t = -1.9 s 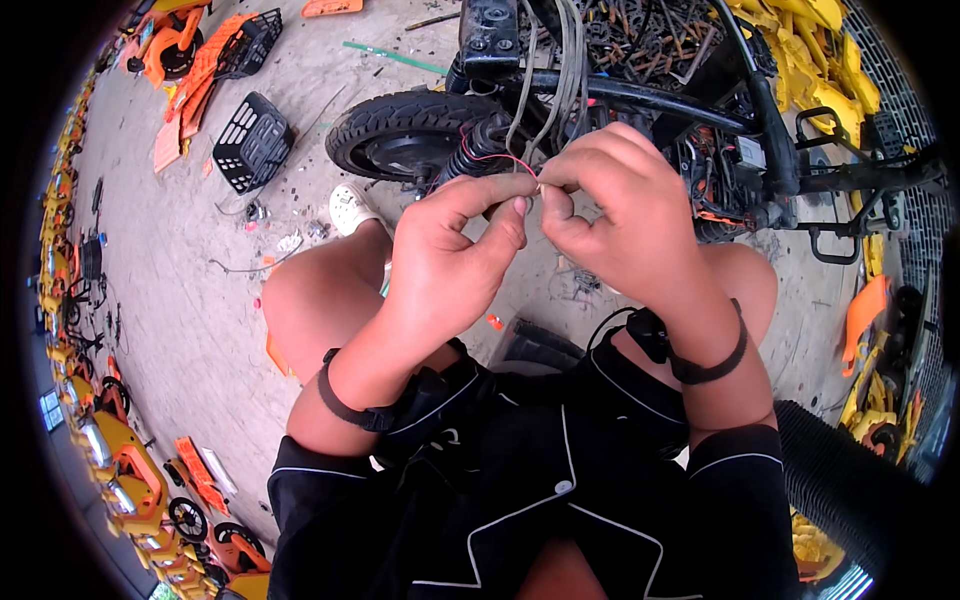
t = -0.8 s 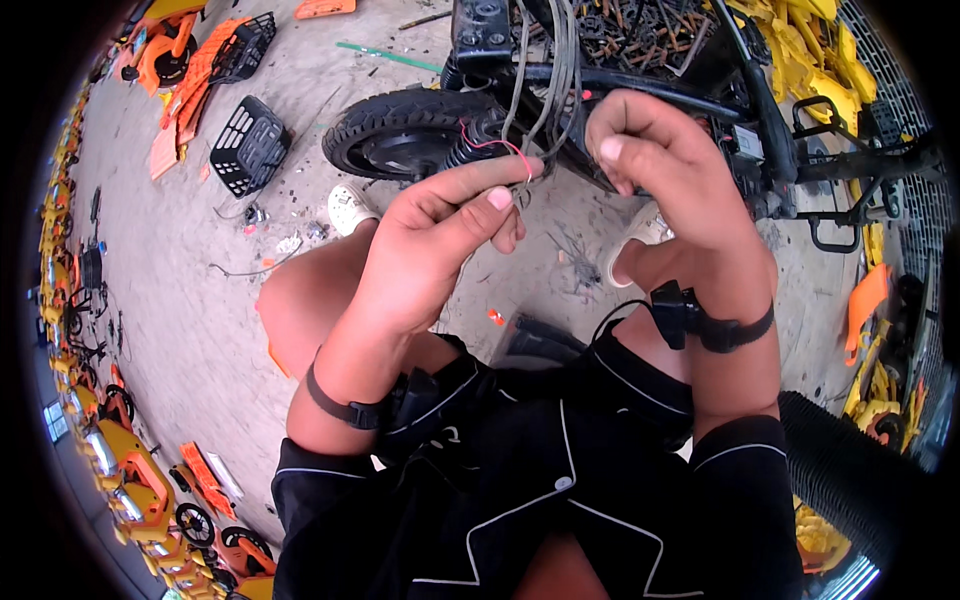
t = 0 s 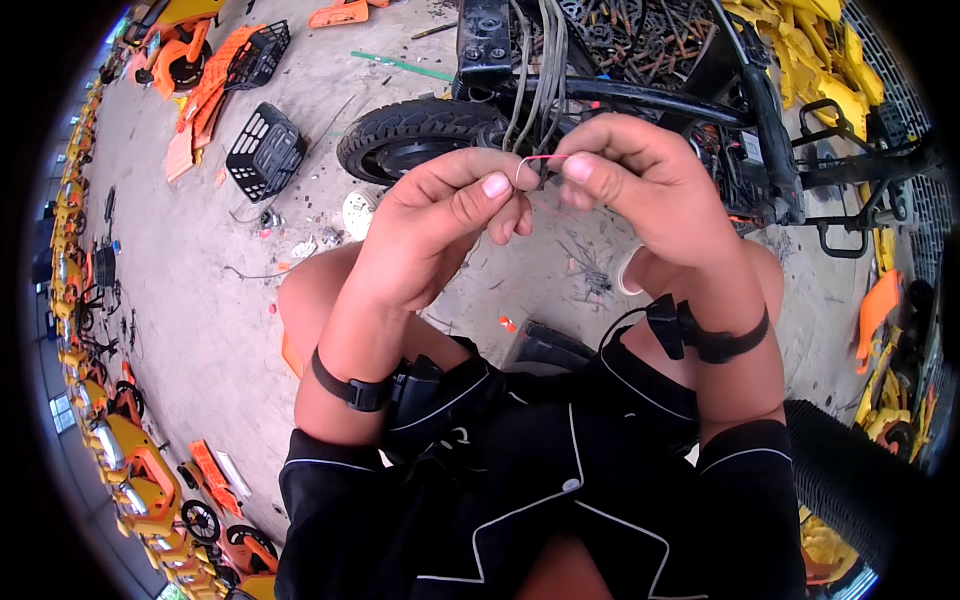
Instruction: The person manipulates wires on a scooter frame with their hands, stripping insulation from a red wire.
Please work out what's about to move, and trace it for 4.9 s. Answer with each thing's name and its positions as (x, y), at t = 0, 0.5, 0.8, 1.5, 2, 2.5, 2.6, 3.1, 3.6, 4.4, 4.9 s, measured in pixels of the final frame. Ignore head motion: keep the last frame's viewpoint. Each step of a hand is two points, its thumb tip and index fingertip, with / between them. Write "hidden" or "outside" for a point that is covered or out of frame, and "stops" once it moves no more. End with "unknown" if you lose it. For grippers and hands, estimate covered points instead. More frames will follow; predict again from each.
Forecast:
thin red wire: (543, 156) (590, 155) (585, 138) (598, 129) (586, 137) (591, 144) (591, 139) (593, 157) (590, 168) (572, 179) (572, 186)
left hand: (501, 181)/(538, 180) (539, 189)/(554, 179) (559, 172)/(565, 168) (507, 147)/(530, 162) (451, 308)/(459, 326) (514, 193)/(504, 151) (562, 193)/(548, 145) (566, 206)/(578, 192) (563, 220)/(592, 215) (563, 206)/(581, 196) (558, 213)/(573, 203)
right hand: (567, 167)/(553, 169) (621, 155)/(624, 146) (614, 147)/(620, 138) (624, 132)/(627, 138) (614, 140)/(616, 135) (612, 149)/(615, 145) (615, 144)/(617, 141) (610, 141)/(612, 129) (610, 146)/(599, 140) (562, 170)/(551, 171) (586, 184)/(565, 165)

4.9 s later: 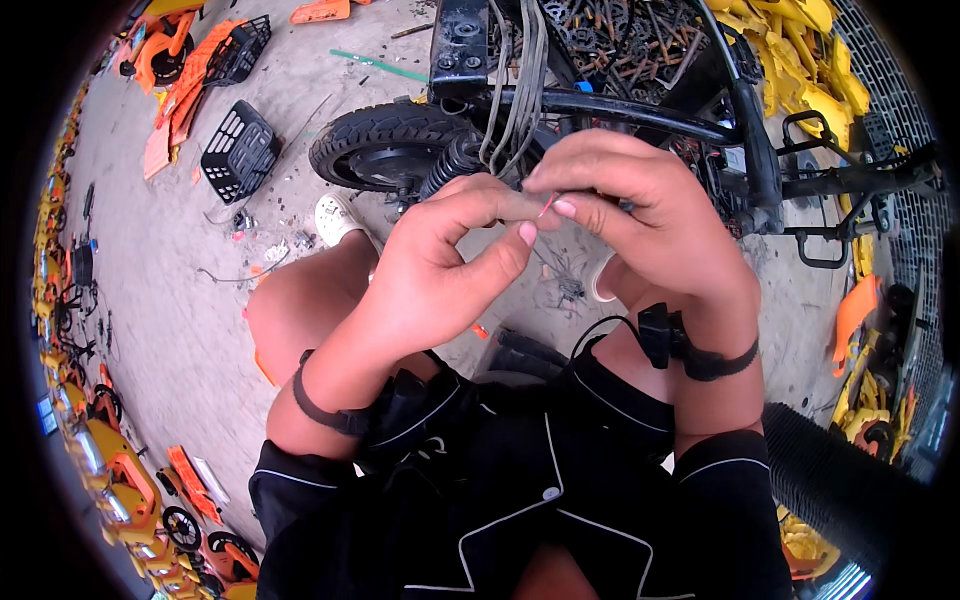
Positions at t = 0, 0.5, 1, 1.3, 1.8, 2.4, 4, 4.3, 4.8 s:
thin red wire: (549, 204) (556, 204) (546, 188) (543, 195) (531, 178) (529, 164) (522, 173) (531, 191) (528, 178)
left hand: (533, 233)/(549, 221) (546, 231)/(559, 223) (528, 223)/(545, 208) (533, 222)/(553, 199) (525, 207)/(531, 187) (514, 211)/(521, 184) (507, 219)/(514, 190) (514, 228)/(521, 203) (516, 212)/(518, 190)
right hand: (564, 203)/(543, 182) (572, 201)/(563, 184) (548, 191)/(538, 174) (526, 206)/(522, 186) (556, 203)/(550, 172) (541, 204)/(543, 178) (538, 203)/(535, 187) (542, 204)/(543, 191) (552, 203)/(544, 180)

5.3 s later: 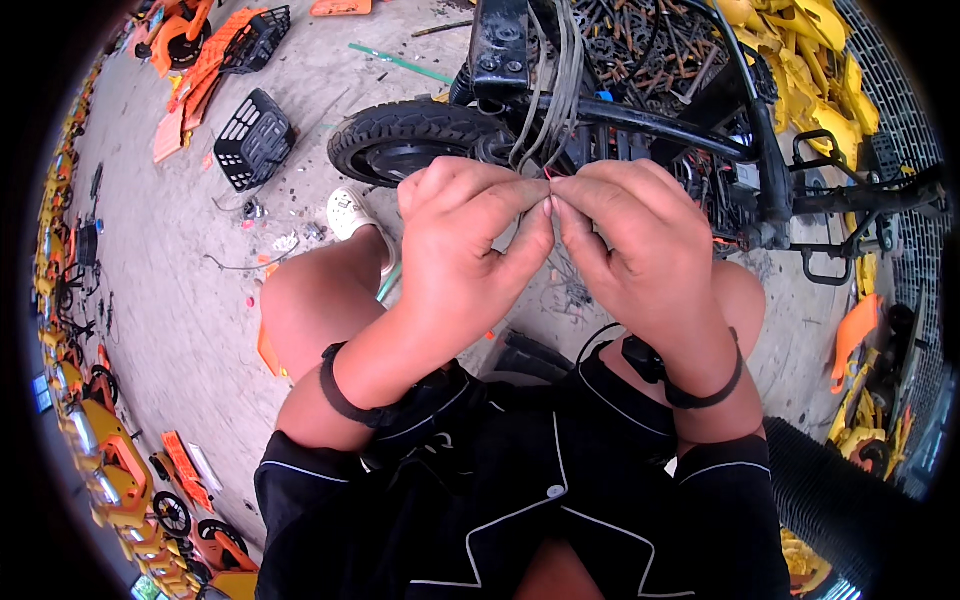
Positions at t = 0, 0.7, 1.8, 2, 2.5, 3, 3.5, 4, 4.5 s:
thin red wire: (549, 174) (548, 215) (539, 199) (541, 201) (542, 206) (538, 202) (540, 200) (537, 212) (542, 247)
left hand: (542, 219)/(544, 196) (534, 235)/(539, 220) (533, 219)/(531, 205) (532, 218)/(531, 201) (534, 224)/(533, 204) (528, 221)/(531, 201) (528, 220)/(530, 201) (528, 230)/(530, 210) (533, 261)/(535, 247)
right hand: (565, 210)/(568, 190) (562, 231)/(568, 221) (561, 219)/(559, 200) (555, 218)/(559, 200) (556, 215)/(563, 204) (555, 220)/(557, 196) (555, 219)/(557, 205) (552, 222)/(559, 213) (557, 256)/(568, 248)

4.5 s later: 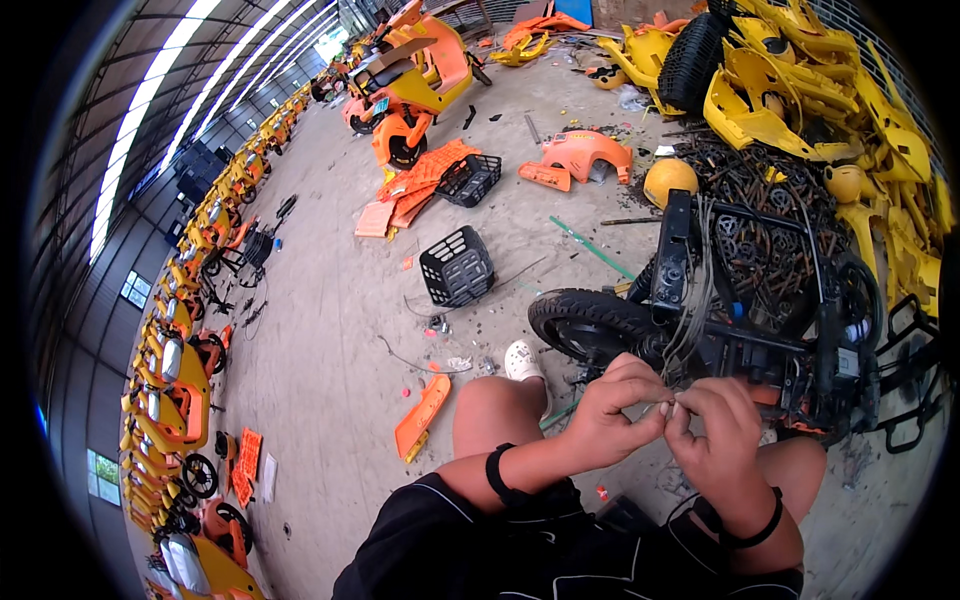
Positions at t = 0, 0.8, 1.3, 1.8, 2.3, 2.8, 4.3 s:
thin red wire: (672, 400) (670, 362) (690, 407) (694, 441) (663, 473) (676, 422) (666, 361)
left hand: (665, 410)/(668, 401) (650, 374)/(655, 367) (655, 452)/(668, 446) (621, 513)/(629, 516) (619, 485)/(622, 489) (622, 439)/(629, 451) (668, 391)/(675, 377)
right hand: (679, 407)/(685, 399) (676, 399)/(673, 394) (706, 354)/(696, 375) (740, 350)/(728, 357) (751, 402)/(750, 392) (670, 470)/(676, 476) (683, 387)/(681, 369)

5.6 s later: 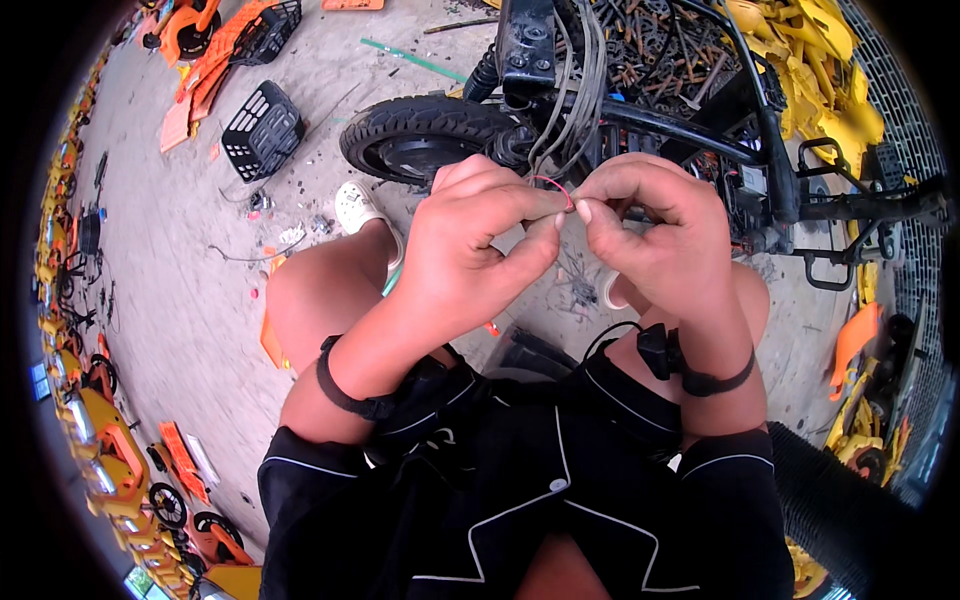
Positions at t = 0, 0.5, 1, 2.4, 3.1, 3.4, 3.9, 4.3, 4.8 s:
thin red wire: (555, 184) (551, 175) (548, 174) (569, 190) (589, 194) (569, 189) (559, 179) (554, 187) (551, 192)
left hand: (548, 231)/(557, 209) (547, 220)/(553, 195) (541, 221)/(552, 200) (558, 226)/(570, 204) (576, 236)/(591, 234) (564, 224)/(578, 219) (555, 221)/(560, 207) (548, 227)/(552, 211) (549, 231)/(552, 220)
right hand: (583, 212)/(581, 195) (576, 213)/(577, 187) (569, 213)/(577, 202) (583, 226)/(570, 207) (604, 166)/(583, 181) (589, 179)/(586, 184) (576, 215)/(579, 193) (575, 219)/(579, 202) (571, 228)/(577, 208)

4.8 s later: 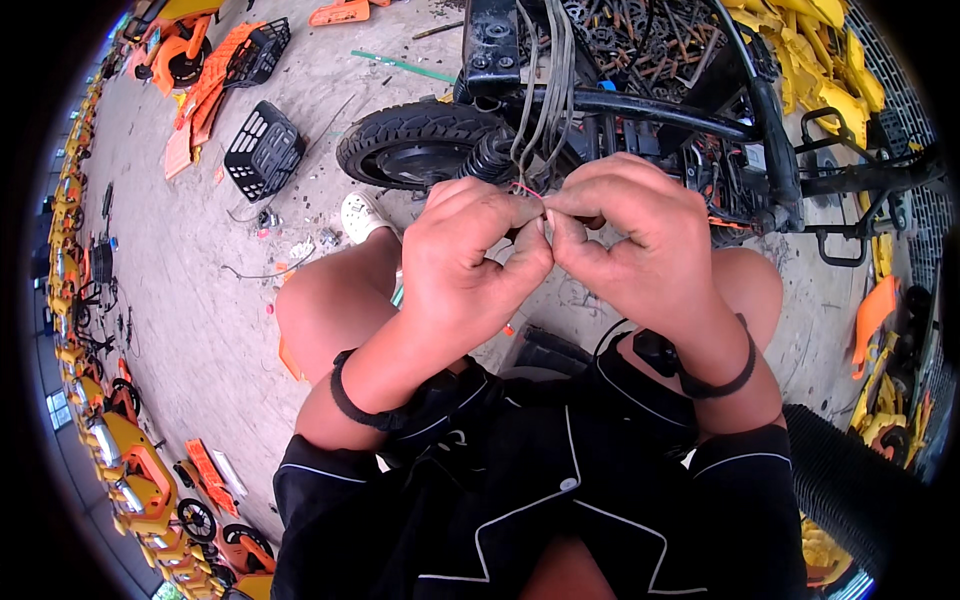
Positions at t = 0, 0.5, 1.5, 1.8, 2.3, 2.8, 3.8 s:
thin red wire: (533, 192) (533, 186) (523, 186) (531, 183) (530, 171) (529, 175) (541, 151)
left hand: (536, 231)/(536, 220) (533, 228)/(537, 211) (522, 228)/(531, 215) (521, 209)/(529, 198) (523, 204)/(521, 187) (528, 213)/(529, 193) (533, 184)/(536, 151)
right hand: (556, 227)/(559, 205) (562, 209)/(556, 193) (545, 224)/(553, 203) (555, 211)/(552, 186) (546, 191)/(544, 169) (548, 196)/(556, 189) (546, 161)/(536, 165)

